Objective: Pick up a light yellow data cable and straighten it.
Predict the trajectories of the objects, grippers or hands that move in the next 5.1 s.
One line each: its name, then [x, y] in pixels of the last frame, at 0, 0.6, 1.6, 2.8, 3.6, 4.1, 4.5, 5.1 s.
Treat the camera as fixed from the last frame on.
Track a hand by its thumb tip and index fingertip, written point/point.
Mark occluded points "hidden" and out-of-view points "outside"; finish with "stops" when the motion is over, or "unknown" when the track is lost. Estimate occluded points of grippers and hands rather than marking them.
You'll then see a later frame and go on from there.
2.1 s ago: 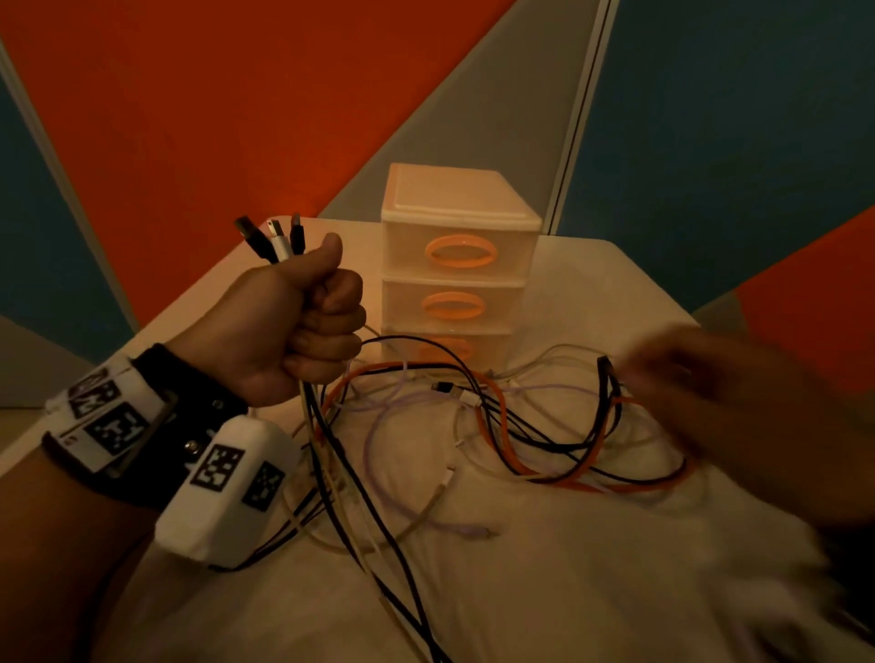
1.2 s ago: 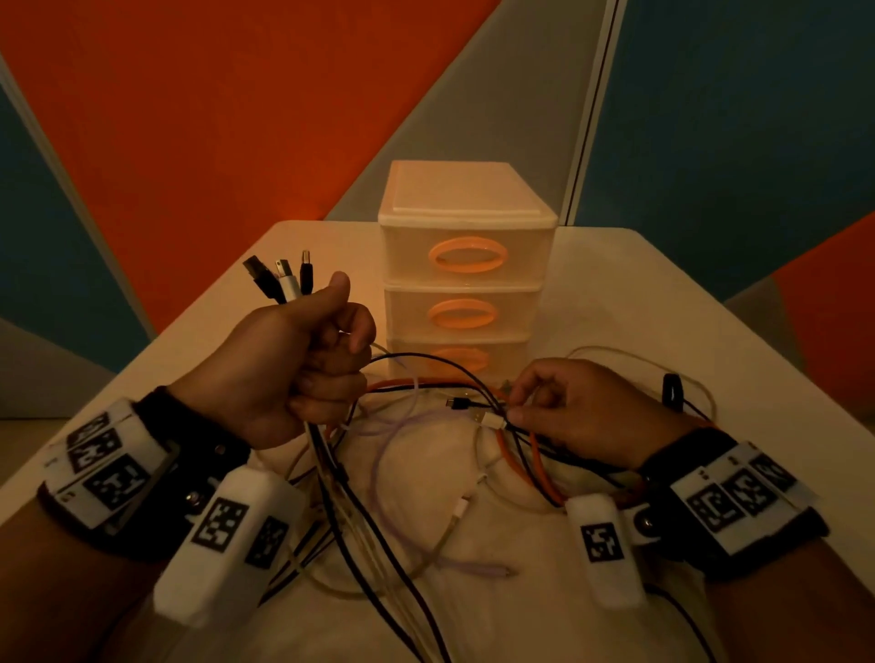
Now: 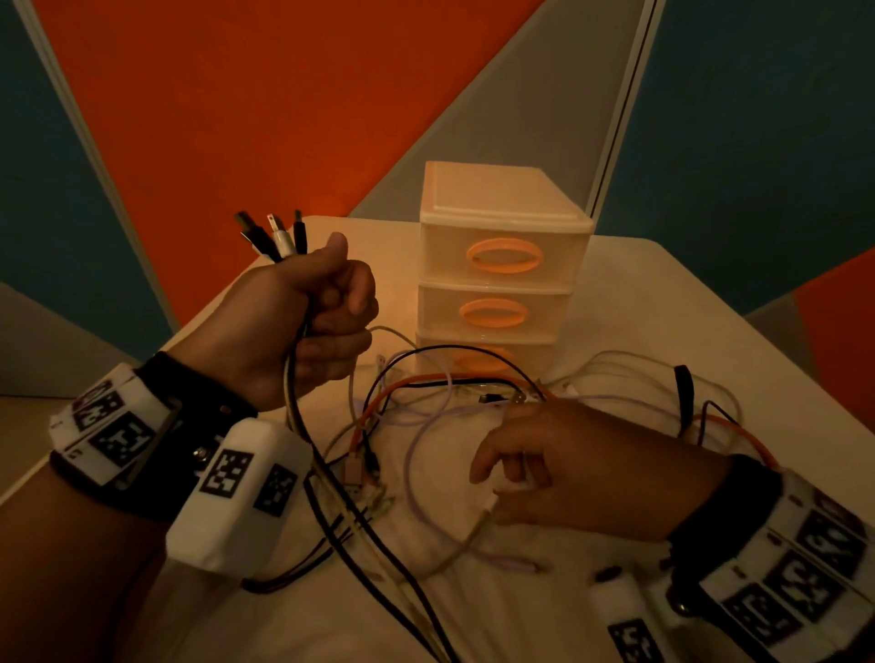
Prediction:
bundle of black and white cables: [293, 383] [289, 386] [331, 408] [335, 417] [320, 377] [330, 363] [352, 369] [347, 365]
light yellow data cable: [468, 541] [478, 337] [541, 354] [449, 322] [397, 306] [403, 305] [440, 326] [436, 316]
left hand: [351, 239]/[357, 303] [349, 240]/[357, 310] [394, 263]/[425, 329] [422, 290]/[446, 337] [358, 243]/[375, 263] [339, 229]/[351, 263] [365, 249]/[374, 277] [335, 230]/[347, 260]
right hand: [487, 513]/[472, 478] [560, 341]/[561, 360] [511, 286]/[504, 261] [457, 331]/[467, 328] [443, 362]/[428, 374] [465, 338]/[462, 355] [490, 325]/[474, 314] [481, 318]/[477, 318]

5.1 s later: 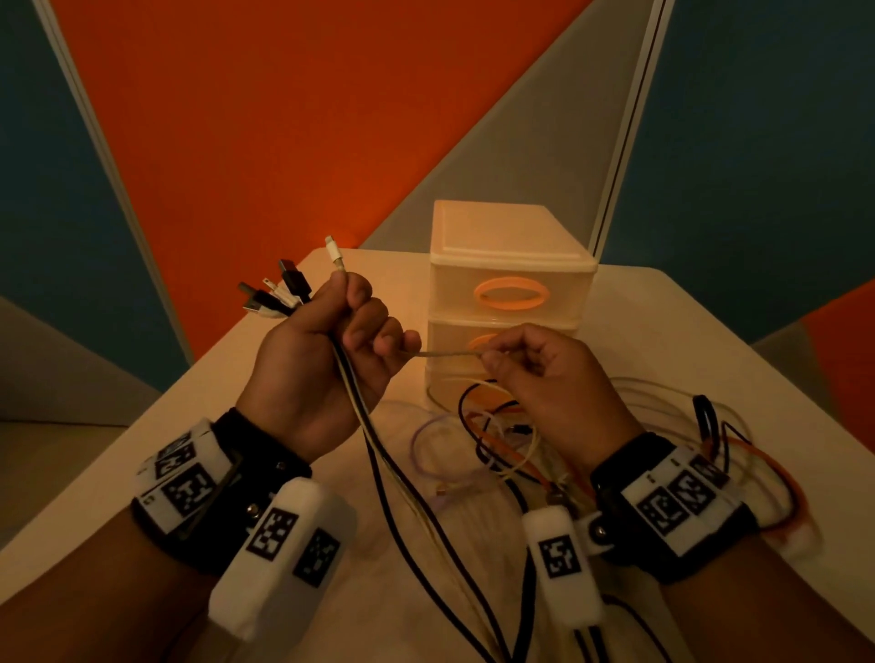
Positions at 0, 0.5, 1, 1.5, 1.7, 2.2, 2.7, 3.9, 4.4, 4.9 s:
bundle of black and white cables: [358, 403] [327, 403] [370, 418] [399, 443] [400, 442] [392, 423] [376, 421] [370, 445] [420, 461] [399, 436]
light yellow data cable: [444, 354] [407, 340] [441, 402] [435, 418] [426, 396] [429, 362] [423, 361] [439, 390] [458, 421] [442, 383]
left hand: [348, 274]/[360, 303] [322, 254]/[331, 287] [395, 303]/[394, 335] [452, 350]/[441, 386] [433, 336]/[430, 374] [390, 301]/[397, 334] [377, 291]/[377, 318] [412, 308]/[401, 337] [467, 361]/[465, 397] [405, 321]/[399, 347]
right hand: [488, 355]/[484, 355] [458, 299]/[434, 284] [470, 386]/[483, 423] [481, 344]/[482, 355] [481, 380]/[457, 370] [453, 410]/[441, 437] [448, 394]/[440, 409] [506, 366]/[499, 385] [504, 357]/[494, 356] [448, 448]/[457, 456]

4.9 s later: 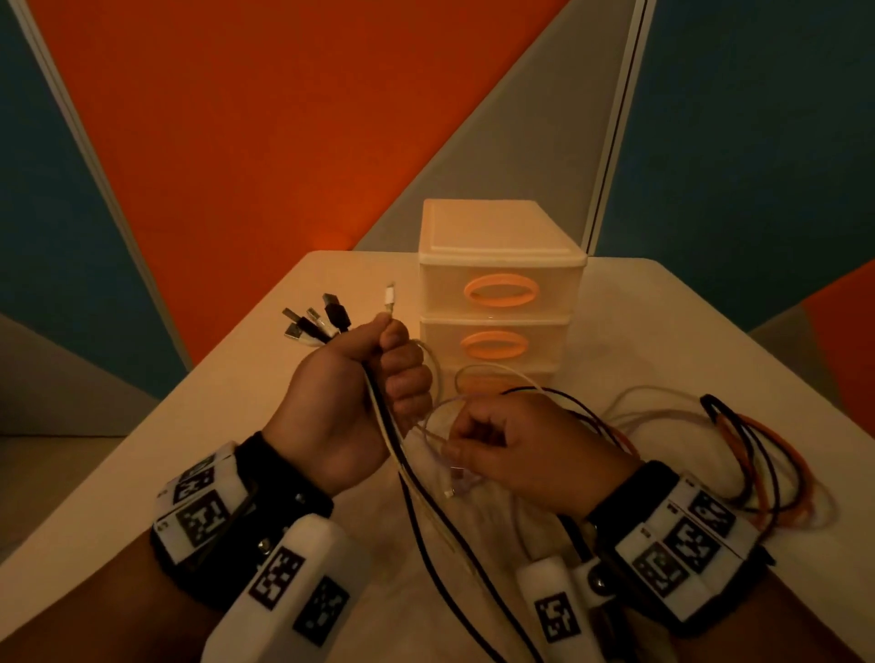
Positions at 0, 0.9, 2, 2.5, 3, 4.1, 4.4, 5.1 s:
bundle of black and white cables: [392, 437] [264, 379] [366, 437] [385, 427] [356, 417] [337, 467] [391, 467] [397, 438]
light yellow data cable: [435, 383] [332, 357] [418, 401] [409, 380] [405, 395] [418, 408] [460, 425] [417, 390]
left hand: [395, 322]/[389, 349] [264, 242]/[236, 252] [430, 335]/[414, 374] [384, 307]/[388, 336] [372, 290]/[356, 306] [408, 317]/[389, 346] [460, 380]/[438, 411] [392, 324]/[397, 352]
right hand: [443, 447]/[453, 456] [440, 447]/[437, 442] [468, 337]/[495, 378] [443, 417]/[454, 437] [444, 451]/[453, 461] [476, 392]/[479, 412] [501, 358]/[501, 376] [445, 440]/[432, 408]

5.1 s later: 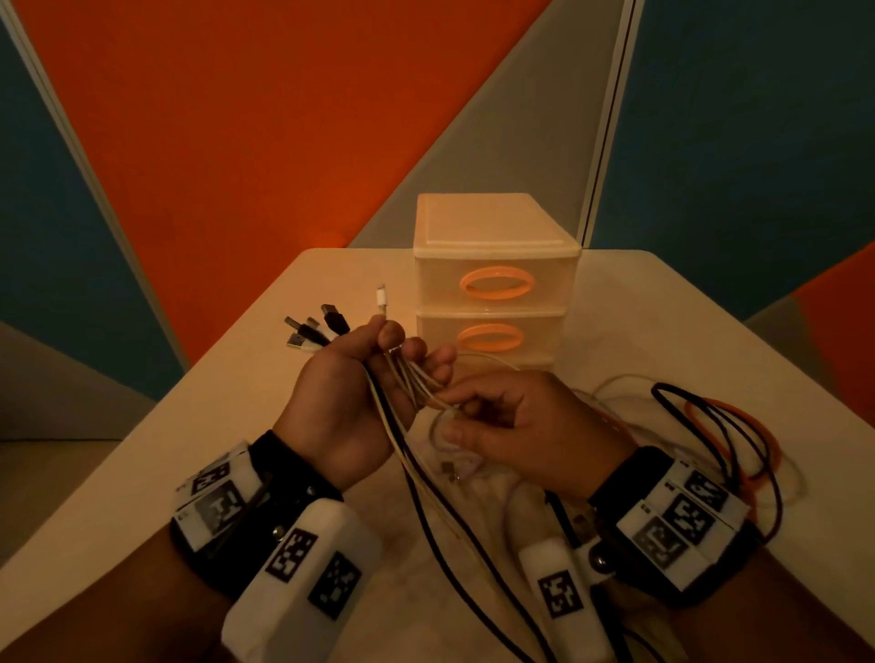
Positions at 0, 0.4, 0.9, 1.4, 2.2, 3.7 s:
bundle of black and white cables: [395, 431] [325, 402] [352, 403] [339, 424] [397, 428] hidden
light yellow data cable: [414, 383] [360, 354] [385, 357] [414, 397] [425, 380] hidden
left hand: [389, 318]/[393, 346] [304, 280]/[281, 294] [333, 272]/[316, 295] [381, 300]/[363, 324] [392, 315]/[401, 354] unknown
right hand: [443, 432]/[430, 401] [488, 487]/[476, 434] [429, 444]/[418, 439] [485, 359]/[481, 386] [455, 372]/[442, 350] unknown

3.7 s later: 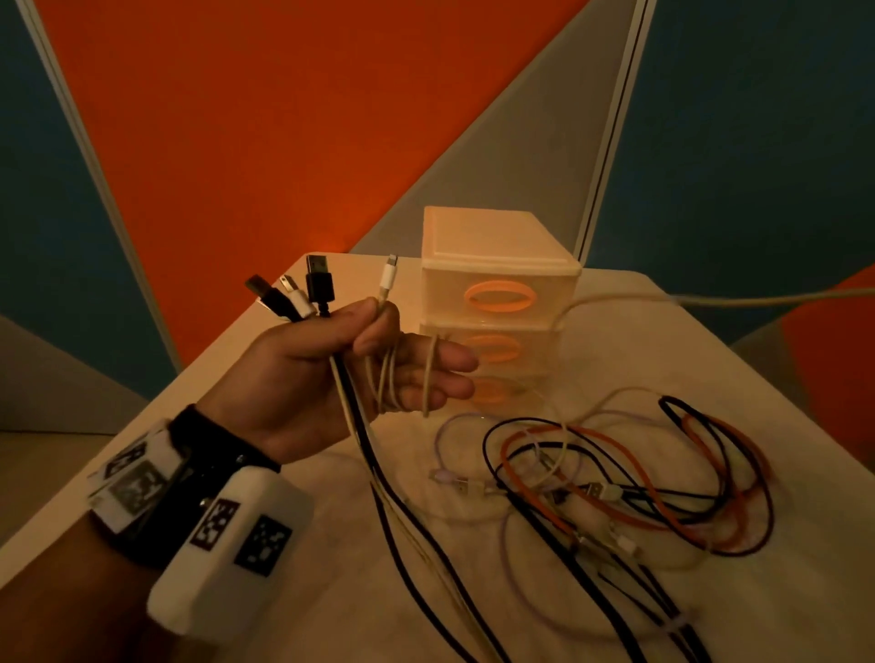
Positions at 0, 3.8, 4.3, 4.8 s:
bundle of black and white cables: hidden [382, 432] [388, 449] [394, 453]
light yellow data cable: hidden [415, 415] [432, 410] [416, 444]

